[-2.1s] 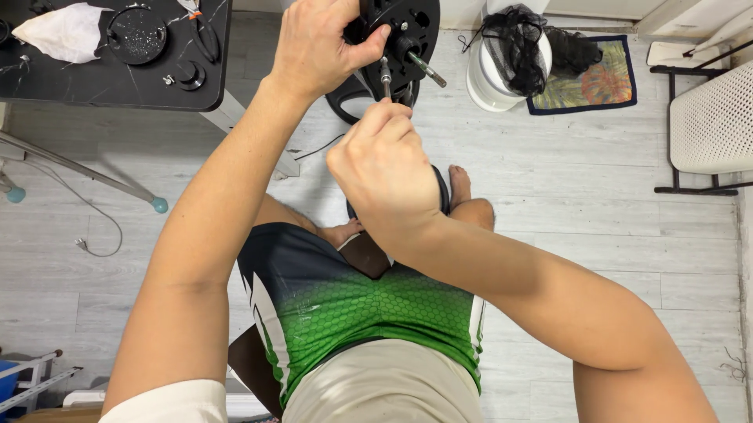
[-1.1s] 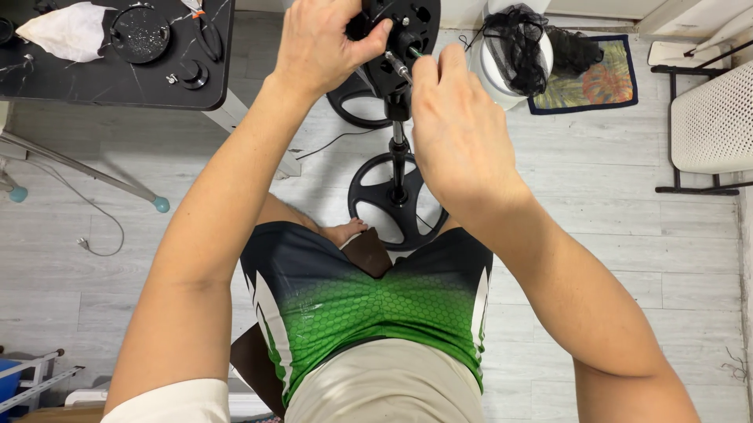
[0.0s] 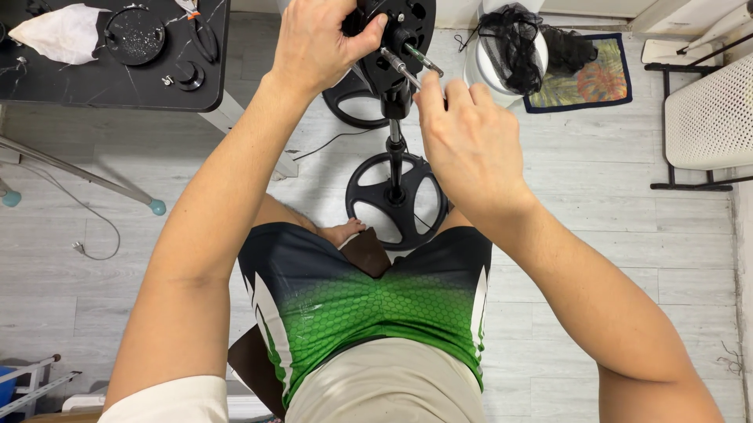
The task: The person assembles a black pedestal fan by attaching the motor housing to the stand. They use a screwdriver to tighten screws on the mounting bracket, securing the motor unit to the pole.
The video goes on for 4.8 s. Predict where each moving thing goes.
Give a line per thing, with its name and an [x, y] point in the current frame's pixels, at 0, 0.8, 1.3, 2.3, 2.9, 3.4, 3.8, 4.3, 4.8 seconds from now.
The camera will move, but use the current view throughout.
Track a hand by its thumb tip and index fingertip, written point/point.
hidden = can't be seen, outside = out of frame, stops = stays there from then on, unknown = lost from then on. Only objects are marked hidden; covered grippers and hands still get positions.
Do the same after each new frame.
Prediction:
black-handled screwdriver: [411, 78] [416, 79] [424, 78] [420, 87] [431, 105] [437, 111] [427, 122] [418, 141] [431, 152]
black pedestal fan with bare motor housing: [386, 26] [387, 28] [384, 30] [390, 30] [394, 32] [401, 39] [398, 39] [391, 49] [405, 58]
left hand: [375, 22]/[353, 18] [379, 27]/[356, 20] [375, 29]/[355, 16] [386, 31]/[363, 19] [386, 41]/[362, 30] [395, 47]/[368, 33] [391, 56]/[368, 36] [397, 108]/[371, 83] [394, 118]/[407, 95]
right hand: [422, 106]/[436, 91] [438, 90]/[441, 64] [441, 102]/[445, 83] [431, 110]/[445, 94] [439, 130]/[442, 123] [442, 129]/[453, 117] [435, 152]/[440, 134] [426, 159]/[426, 150] [426, 176]/[435, 155]

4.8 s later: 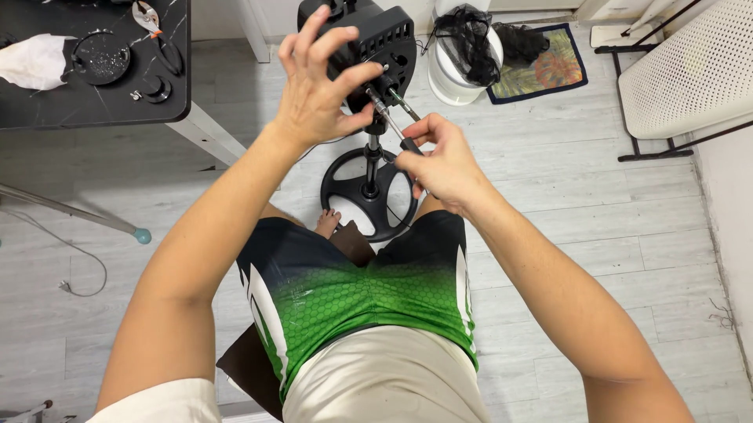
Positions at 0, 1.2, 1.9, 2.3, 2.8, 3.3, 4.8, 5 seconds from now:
black-handled screwdriver: [399, 134] [379, 139] [260, 102] [212, 109] [211, 104] [169, 70] [353, 33] [327, 40]
black pedestal fan with bare motor housing: [362, 49] [341, 51] [330, 67] [330, 67] [330, 67] [330, 67] [275, 22] [267, 19]
small silver screw: [135, 94] [135, 94] [135, 94] [180, 102] [164, 91] [144, 77] [326, 38] [305, 52]
left hand: [362, 107]/[369, 83] [368, 113]/[359, 84] [246, 105]/[215, 61] [198, 112]/[181, 99] [189, 111]/[185, 106] [146, 83]/[155, 78] [277, 17]/[273, 5] [260, 4]/outside
right hand: [397, 155]/[403, 136] [387, 148]/[402, 153] [271, 119]/[282, 114] [216, 122]/[226, 113] [214, 122]/[220, 121] [156, 85]/[157, 82] [330, 49]/[329, 45] [317, 64]/[316, 60]

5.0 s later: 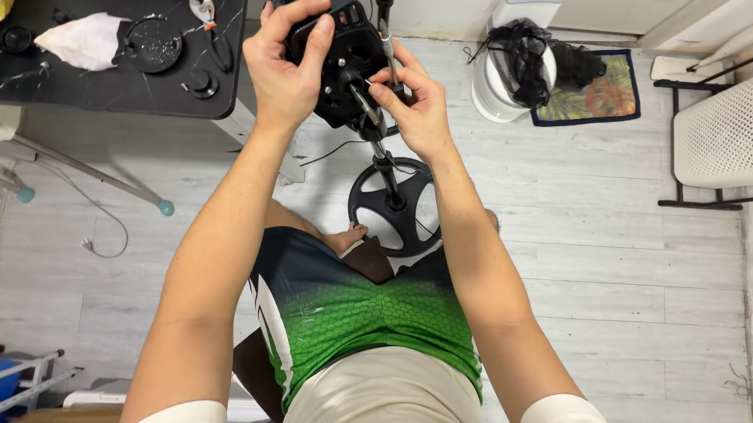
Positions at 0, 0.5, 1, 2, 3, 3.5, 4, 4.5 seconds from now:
black-handled screwdriver: [392, 66] [385, 60] [387, 59] [414, 105] [411, 110] [416, 117] [417, 103] [422, 99]
small silver screw: [368, 81] [363, 69] [365, 70] hidden [371, 67] stops
left hand: [330, 24]/[328, 13] [326, 24]/[324, 9] [337, 26]/[336, 14] [338, 11]/[331, 5] [343, 13]/[336, 10] [345, 18]/[340, 18] stops
right hand: [376, 89]/[375, 84] [367, 78]/[370, 75] [371, 78]/[378, 74] [412, 125]/[412, 90] [418, 131]/[417, 106] [421, 136]/[431, 116] [429, 110]/[440, 109] [437, 116]/[448, 91]

